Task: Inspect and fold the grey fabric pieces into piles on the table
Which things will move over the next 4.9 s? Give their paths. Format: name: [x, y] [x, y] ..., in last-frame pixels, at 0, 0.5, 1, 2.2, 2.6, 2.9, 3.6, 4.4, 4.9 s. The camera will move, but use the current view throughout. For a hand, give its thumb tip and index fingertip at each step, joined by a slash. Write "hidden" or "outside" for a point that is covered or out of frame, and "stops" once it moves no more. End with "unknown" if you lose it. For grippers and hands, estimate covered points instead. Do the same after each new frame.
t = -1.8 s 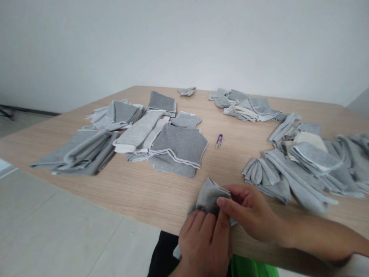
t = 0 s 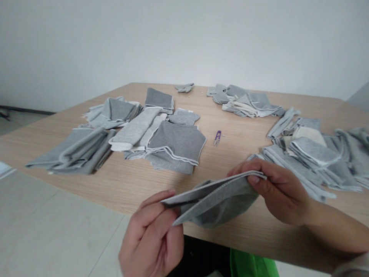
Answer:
small grey fabric piece: [216, 202] [210, 211] [205, 200] [216, 213] [228, 222] [227, 203] [222, 185] [209, 185] [205, 186]
left hand: [173, 214]/[180, 214] [174, 208]/[179, 212] [215, 221]/[228, 214] [211, 215]/[211, 192] [215, 214]/[220, 202] [206, 214]/[204, 225] [174, 196]/[176, 194] [187, 183]/[186, 181] [180, 185]/[165, 175]
right hand: [246, 179]/[236, 185] [237, 196]/[232, 202] [224, 245]/[207, 198] [226, 214]/[224, 217] [231, 196]/[227, 198] [237, 177]/[235, 182] [253, 147]/[249, 152] [227, 152]/[226, 154] [219, 159]/[216, 157]

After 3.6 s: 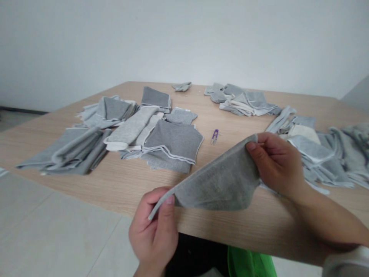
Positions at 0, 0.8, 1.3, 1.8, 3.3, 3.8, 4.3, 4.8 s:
small grey fabric piece: [218, 183] [206, 183] [202, 185] [202, 192] [211, 213] [210, 214] [211, 212] [206, 202]
left hand: [169, 195]/[172, 193] [184, 182]/[183, 180] [177, 184]/[162, 174] [188, 196]/[183, 188] unknown
right hand: [248, 145]/[244, 150] [224, 150]/[223, 152] [216, 158]/[213, 156] [208, 183]/[205, 177] [205, 199]/[197, 191] [205, 198]/[197, 190] [204, 197]/[197, 189] [208, 203]/[198, 184]

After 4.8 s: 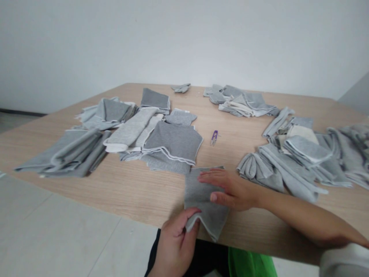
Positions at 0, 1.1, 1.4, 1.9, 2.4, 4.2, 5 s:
small grey fabric piece: [206, 202] [203, 187] [200, 189] [200, 190] [204, 190] [206, 202] [205, 190]
left hand: [195, 221]/[202, 216] [198, 209]/[197, 218] [197, 209]/[196, 211] [193, 212]/[195, 203] [198, 212]/[203, 202] [185, 223]/[190, 220] [183, 187]/[180, 182]
right hand: [208, 204]/[197, 185] [198, 227]/[195, 211] [207, 210]/[204, 208] [218, 195]/[217, 200] [225, 189]/[220, 197] unknown

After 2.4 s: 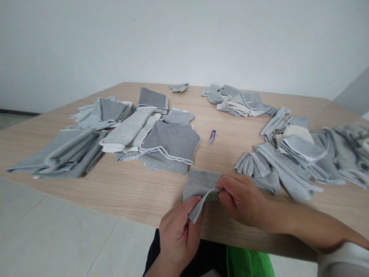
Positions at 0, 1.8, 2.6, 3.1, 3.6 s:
small grey fabric piece: [202, 190] [204, 201] [203, 189] [203, 189] [198, 185]
left hand: [196, 212]/[201, 201] [183, 223]/[188, 220] [181, 187]/[178, 182] [184, 194]/[183, 187] [201, 215]/[204, 203]

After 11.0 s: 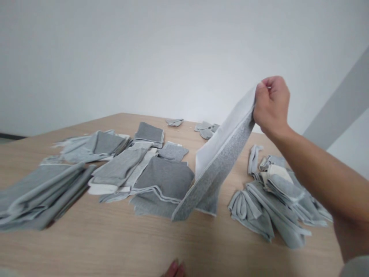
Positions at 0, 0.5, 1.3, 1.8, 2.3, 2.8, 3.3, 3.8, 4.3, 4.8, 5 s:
long grey fabric piece with pale underside: [222, 154] [253, 202] [235, 238] [198, 248] [198, 259] [202, 276] [196, 268] outside outside [205, 273] [206, 273]
right hand: [262, 84]/[258, 87] [290, 116]/[280, 121] [250, 162]/[248, 164] [221, 203]/[225, 194] [215, 218]/[222, 213] [193, 252]/[197, 240] [200, 250]/[200, 241] [203, 267]/[196, 258] [195, 264]/[198, 273] [200, 246]/[208, 270] [197, 265]/outside

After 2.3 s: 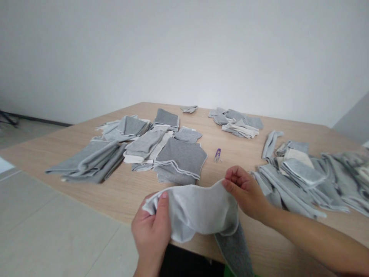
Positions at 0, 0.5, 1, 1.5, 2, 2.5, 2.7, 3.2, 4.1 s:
long grey fabric piece with pale underside: [205, 210] [208, 222] [203, 217] [209, 224] [208, 222] [210, 220] [211, 219] [209, 220] [219, 219]
left hand: [166, 195]/[167, 199] [199, 210]/[199, 201] [178, 204]/[173, 196] [202, 215]/[203, 199] [193, 208]/[194, 207] [196, 216]/[191, 210] [202, 219]/[200, 207] [212, 231]/[207, 204] [193, 228]/[201, 221]
right hand: [221, 182]/[227, 180] [201, 205]/[204, 198] [206, 204]/[207, 199] [208, 216]/[203, 208] [203, 213]/[204, 219] [207, 201]/[213, 219] [204, 212]/[210, 227] [208, 209]/[212, 219] [236, 212]/[244, 223]

